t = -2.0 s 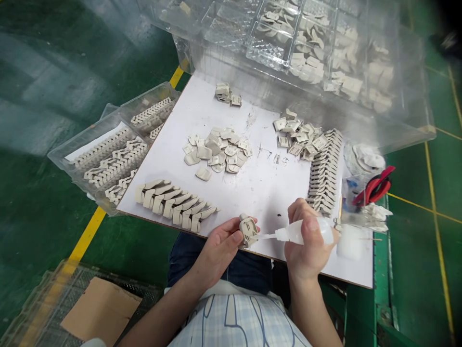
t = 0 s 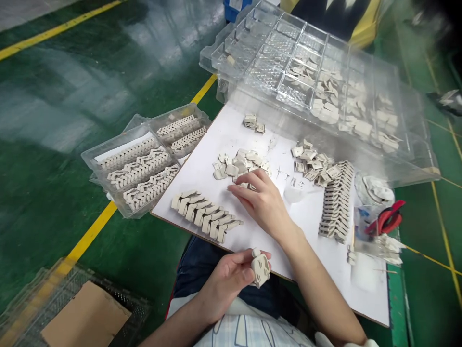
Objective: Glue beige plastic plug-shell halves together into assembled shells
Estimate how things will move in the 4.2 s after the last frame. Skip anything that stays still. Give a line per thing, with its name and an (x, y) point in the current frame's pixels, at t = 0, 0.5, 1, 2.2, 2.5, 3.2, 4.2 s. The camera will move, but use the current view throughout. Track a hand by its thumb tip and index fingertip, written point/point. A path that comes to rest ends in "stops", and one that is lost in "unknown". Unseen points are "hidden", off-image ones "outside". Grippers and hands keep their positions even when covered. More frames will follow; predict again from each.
beige plug-shell body: (260, 269) (264, 279) (274, 263) (276, 252) (276, 251) (265, 248) (291, 284)
flat beige shell cover: hidden (285, 270) (292, 257) (293, 247) (294, 247) (283, 243) (308, 268)
thin applicator stick: hidden hidden hidden (317, 243) (317, 249) outside hidden
left hand: (255, 269)/(270, 257) (259, 273)/(275, 280) (266, 255)/(280, 256) (268, 247)/(283, 244) (269, 245)/(284, 242) (256, 242)/(269, 238) (288, 280)/(296, 279)
right hand: (239, 191)/(229, 192) (284, 259)/(282, 260) (419, 246)/(423, 256) (363, 235)/(346, 247) (360, 238)/(344, 250) outside (327, 274)/(304, 270)

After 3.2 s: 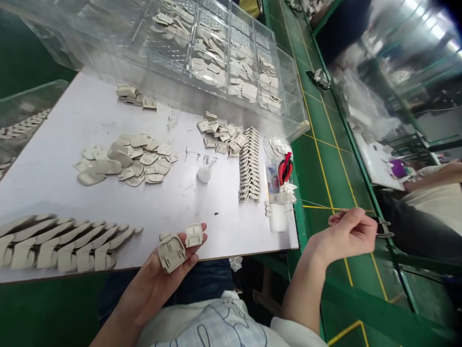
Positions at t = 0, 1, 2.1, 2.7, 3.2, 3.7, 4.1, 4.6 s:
beige plug-shell body: (171, 253) (177, 292) (189, 248) (191, 247) stops
flat beige shell cover: (193, 235) (202, 258) (201, 250) (196, 249) stops
left hand: (157, 251)/(176, 238) (162, 295)/(193, 275) (188, 253)/(197, 229) (190, 254)/(195, 235) (193, 251)/(196, 254) (192, 252)/(194, 262) (190, 251)/(190, 264) (190, 249)/(192, 260)
right hand: (356, 206)/(346, 216) (215, 257)/(208, 258) (204, 259)/(205, 242) (199, 259)/(197, 246) (201, 251)/(196, 251) (200, 253)/(200, 257) (197, 254)/(197, 255) (195, 253)/(197, 256)

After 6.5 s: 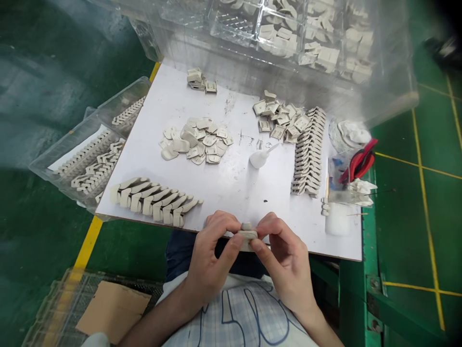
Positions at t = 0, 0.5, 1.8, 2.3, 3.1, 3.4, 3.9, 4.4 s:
beige plug-shell body: (247, 235) (245, 233) (249, 241) (246, 238) (246, 233) (235, 224) (226, 210) (233, 224)
flat beige shell cover: (248, 235) (245, 234) (249, 243) (246, 240) (248, 235) (238, 226) (227, 210) (235, 226)
beige slotted shell half: hidden hidden hidden hidden hidden hidden (282, 135) (283, 194)
left hand: (242, 231)/(244, 244) (246, 227)/(242, 240) (247, 241)/(251, 251) (244, 235)/(242, 247) (248, 246)/(255, 229) (239, 230)/(240, 218) (225, 215)/(233, 205) (231, 234)/(247, 220)
right hand: (252, 239)/(255, 244) (250, 239)/(248, 244) (253, 246)/(254, 244) (250, 246)/(251, 246) (251, 244)/(242, 237) (274, 217)/(268, 208) (280, 129)/(274, 127) (287, 191)/(291, 188)

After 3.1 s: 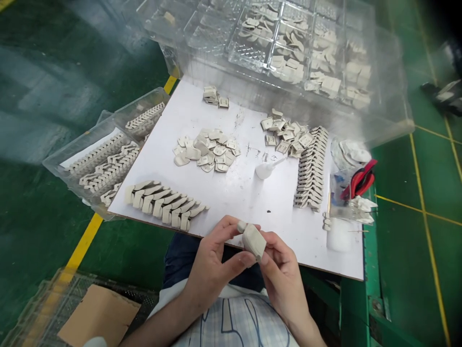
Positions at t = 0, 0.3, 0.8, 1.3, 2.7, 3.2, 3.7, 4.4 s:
small white glue bottle: (264, 171) (264, 171) (264, 171) (264, 171) (321, 188) (301, 208) (299, 207) (306, 208)
beige plug-shell body: (252, 240) (242, 231) (233, 217) (240, 231) (231, 220) stops
flat beige shell cover: (254, 242) (244, 233) (234, 217) (241, 233) (230, 213) stops
beige slotted shell half: hidden hidden (287, 149) (288, 205) (249, 212) stops
left hand: (255, 251)/(260, 237) (246, 236)/(246, 226) (233, 221)/(239, 213) (238, 240)/(252, 228) (223, 213)/(244, 214) stops
right hand: (256, 251)/(247, 244) (279, 227)/(273, 218) (286, 144)/(280, 142) (292, 202)/(296, 200) (341, 184)/(314, 189) (298, 191)/(297, 215) (294, 191)/(294, 212) (302, 192)/(303, 214)

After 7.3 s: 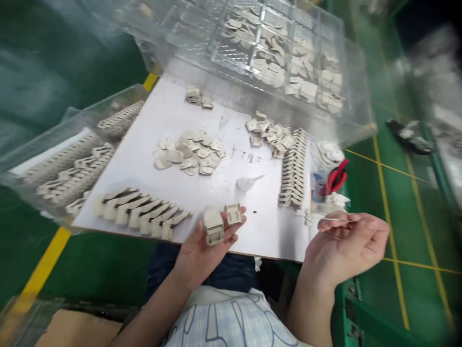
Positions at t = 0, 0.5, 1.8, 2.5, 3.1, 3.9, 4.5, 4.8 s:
beige plug-shell body: (213, 226) (220, 228) (215, 225) (238, 218) (230, 230) (230, 227) (221, 239) (223, 232)
flat beige shell cover: (212, 218) (218, 219) (215, 223) (241, 217) (233, 231) (232, 227) (223, 240) (226, 233)
beige slotted shell half: (233, 214) (240, 216) (234, 229) (238, 234) (228, 249) (229, 248) (216, 261) (219, 253)
left hand: (204, 217)/(224, 216) (206, 217)/(224, 217) (225, 233)/(221, 215) (228, 239)/(235, 226) (220, 240)/(230, 244) (221, 242)/(225, 248) (220, 247)/(222, 253) (220, 243)/(223, 248)
right hand: (368, 217)/(352, 227) (393, 212)/(396, 223) (234, 241)/(237, 219) (234, 237)/(238, 216) (228, 248)/(232, 229) (232, 246)/(228, 231) (220, 258)/(219, 242) (224, 251)/(220, 234)

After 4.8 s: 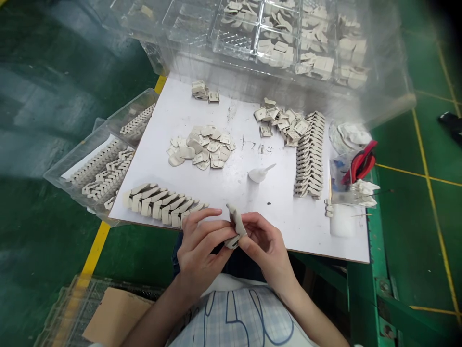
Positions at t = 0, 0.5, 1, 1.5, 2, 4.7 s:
beige plug-shell body: (236, 222) (243, 227) (206, 218) (197, 220) (193, 225) (244, 214)
flat beige shell cover: (239, 223) (247, 222) (209, 217) hidden hidden hidden
beige slotted shell half: (233, 241) (236, 245) (199, 226) (191, 229) (191, 232) hidden
bunch of nested beige shells: (183, 209) (183, 209) (183, 209) (183, 209) (180, 221) (235, 215)
left hand: (233, 232)/(237, 236) (216, 250)/(226, 247) (165, 229)/(138, 207) (161, 221)/(136, 200) (197, 235)/(142, 204) unknown
right hand: (237, 239)/(233, 224) (240, 227)/(241, 227) (213, 215)/(208, 215) (206, 215)/(198, 218) (204, 221)/(180, 212) (238, 218)/(242, 208)

